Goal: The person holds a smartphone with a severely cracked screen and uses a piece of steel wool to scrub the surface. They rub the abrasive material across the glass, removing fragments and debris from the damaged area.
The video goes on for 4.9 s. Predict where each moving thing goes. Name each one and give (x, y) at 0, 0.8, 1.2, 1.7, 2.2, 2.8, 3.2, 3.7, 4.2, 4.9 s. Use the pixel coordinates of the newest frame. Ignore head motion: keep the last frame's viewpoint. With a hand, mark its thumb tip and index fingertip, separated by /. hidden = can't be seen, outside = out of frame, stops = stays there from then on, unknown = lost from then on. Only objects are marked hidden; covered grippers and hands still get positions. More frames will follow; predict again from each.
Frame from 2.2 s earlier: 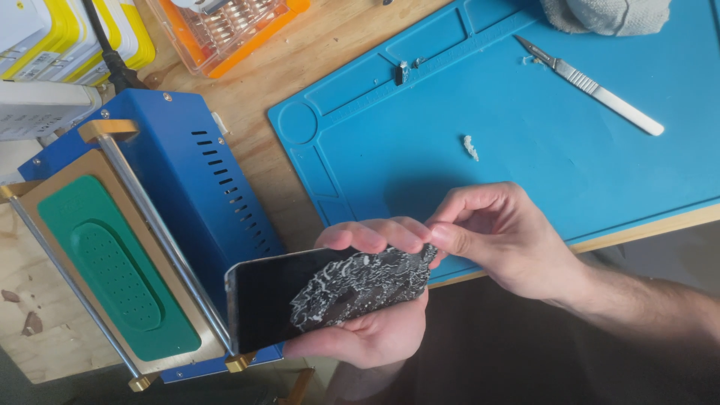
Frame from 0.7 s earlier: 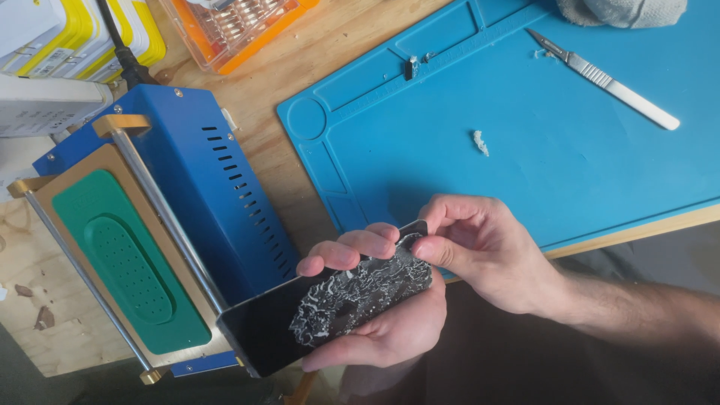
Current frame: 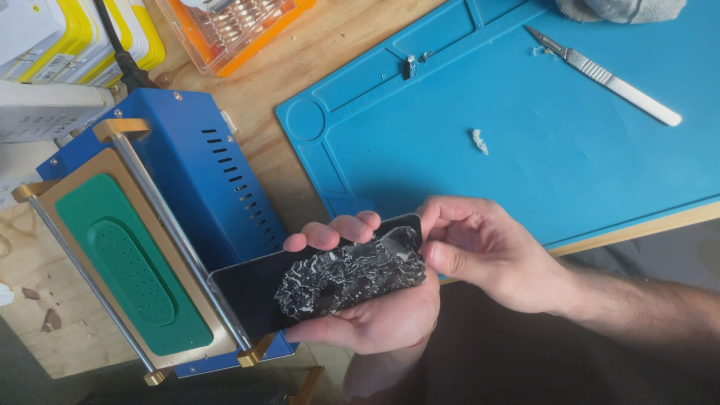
black smartphone with white-streaked damaged screen: (326, 280) (330, 272) (462, 210) (464, 247) (444, 255) (438, 265) (437, 280) (435, 280) (438, 278) (442, 272)
left hand: (288, 338)/(298, 246) (289, 332)/(315, 238) (502, 282)/(476, 247) (413, 203)/(484, 144) (396, 220)/(497, 220) (388, 224)/(485, 238) (376, 233)/(483, 249) (369, 245)/(474, 222) (357, 242)/(461, 236) (358, 263)/(433, 221)
right hand: (434, 254)/(423, 258) (420, 278)/(428, 259) (556, 164)/(529, 138) (495, 176)/(467, 175) (478, 197)/(435, 190) (467, 207)/(446, 201) (470, 213)/(434, 235) (440, 224)/(426, 235) (450, 224)/(412, 224) (437, 223)/(409, 229)

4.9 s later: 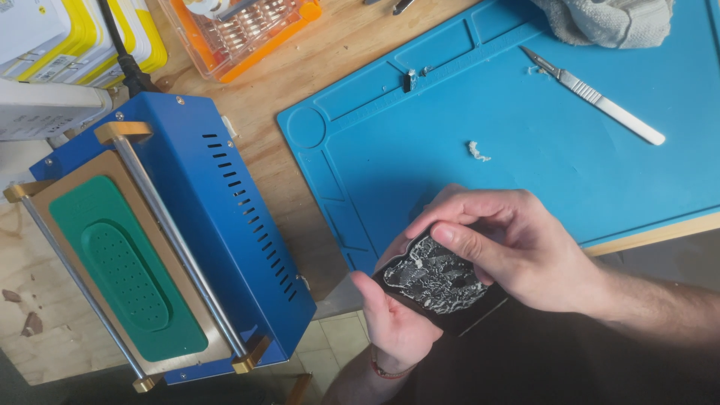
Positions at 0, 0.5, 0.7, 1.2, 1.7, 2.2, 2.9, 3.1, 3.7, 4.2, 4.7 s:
black smartphone with white-streaked damaged screen: (440, 281) (436, 280) (439, 281) (439, 283) (443, 289) (442, 287) (449, 287) (446, 285) (442, 278) (429, 275) (446, 256)
left hand: (356, 270)/(431, 230) (351, 275)/(396, 236) (350, 273)/(417, 239) (352, 269)/(441, 236) (358, 275)/(428, 233) (354, 269)/(415, 229) (362, 271)/(419, 231) (358, 266)/(411, 228) (359, 254)/(404, 210) (336, 281)/(431, 222) (410, 243)/(418, 230)
right hand: (436, 232)/(408, 238) (440, 251)/(401, 238) (437, 233)/(403, 236) (444, 251)/(405, 239) (434, 239)/(408, 238) (451, 254)/(404, 228) (451, 245)/(413, 233) (457, 254)/(412, 224) (456, 233)/(404, 204) (465, 246)/(496, 277) (445, 255)/(444, 256)

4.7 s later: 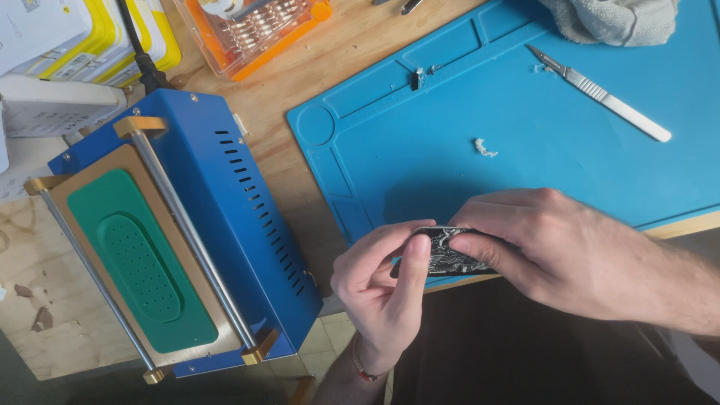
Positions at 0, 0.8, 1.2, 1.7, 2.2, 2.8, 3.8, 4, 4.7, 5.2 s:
black smartphone with white-streaked damaged screen: (456, 252) (426, 242) (418, 245) (420, 252) (415, 255) (419, 258) (416, 255) (412, 270) stops
left hand: (421, 239)/(428, 227) (380, 219)/(388, 208) (370, 222)/(381, 210) (376, 225)/(388, 213) (383, 230)/(393, 214) (377, 222)/(391, 215) (317, 257)/(363, 188) (299, 280)/(407, 224) (311, 261)/(405, 216) (309, 255)/(400, 218)
right hand: (455, 251)/(453, 253) (404, 228)/(378, 229) (411, 248)/(368, 220) (410, 262)/(366, 247) (409, 259)/(371, 241) (420, 251)/(370, 234) (457, 258)/(418, 253) (462, 280)/(443, 283) (433, 250)/(415, 273) (455, 259)/(424, 255)

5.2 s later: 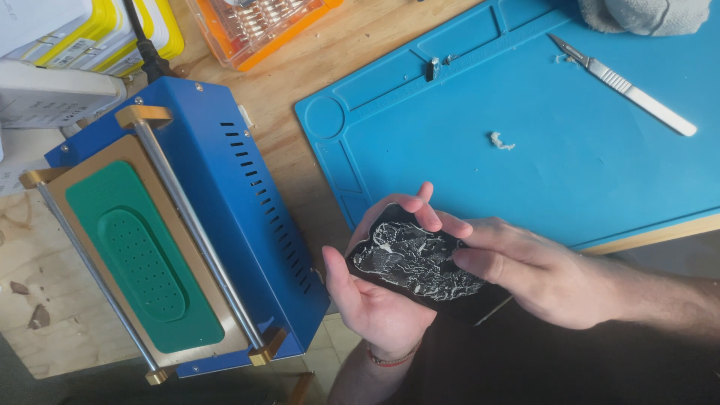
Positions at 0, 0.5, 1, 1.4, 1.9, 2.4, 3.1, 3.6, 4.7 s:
black smartphone with white-streaked damaged screen: (428, 264) (423, 262) (420, 264) (418, 264) (427, 264) (421, 269) (417, 269) (413, 271) (421, 282)
left hand: (322, 250)/(420, 211) (317, 252)/(410, 210) (313, 250)/(402, 205) (310, 253)/(397, 205) (307, 258)/(407, 206) (289, 278)/(395, 215) (306, 250)/(410, 205) (303, 265)/(416, 212) (292, 334)/(375, 237)
right hand: (469, 254)/(435, 250) (455, 235)/(482, 272) (458, 245)/(475, 277) (467, 256)/(416, 239) (492, 288)/(444, 236) (477, 268)/(512, 287) (474, 270)/(508, 287) (457, 288)/(517, 277) (475, 302)/(440, 286)

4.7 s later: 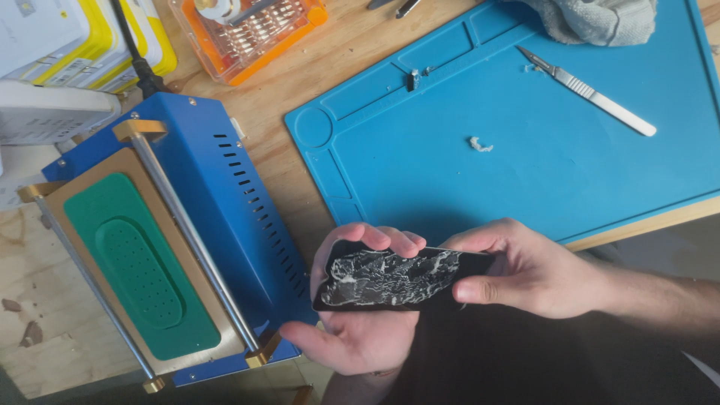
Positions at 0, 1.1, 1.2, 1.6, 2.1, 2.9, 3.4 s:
black smartphone with white-streaked damaged screen: (403, 278) (388, 291) (391, 289) (389, 280) (388, 285) (448, 202) (488, 177)
left hand: (281, 332)/(357, 236) (279, 381)/(317, 264) (280, 372)/(317, 262) (270, 349)/(312, 248) (272, 352)/(314, 254) (332, 252)/(312, 176) (497, 188)/(479, 164)
right hand: (455, 295)/(424, 283) (435, 269)/(396, 272) (441, 272)/(401, 273) (454, 274)/(397, 260) (463, 259)/(412, 253) (500, 207)/(480, 189) (532, 157)/(497, 179)

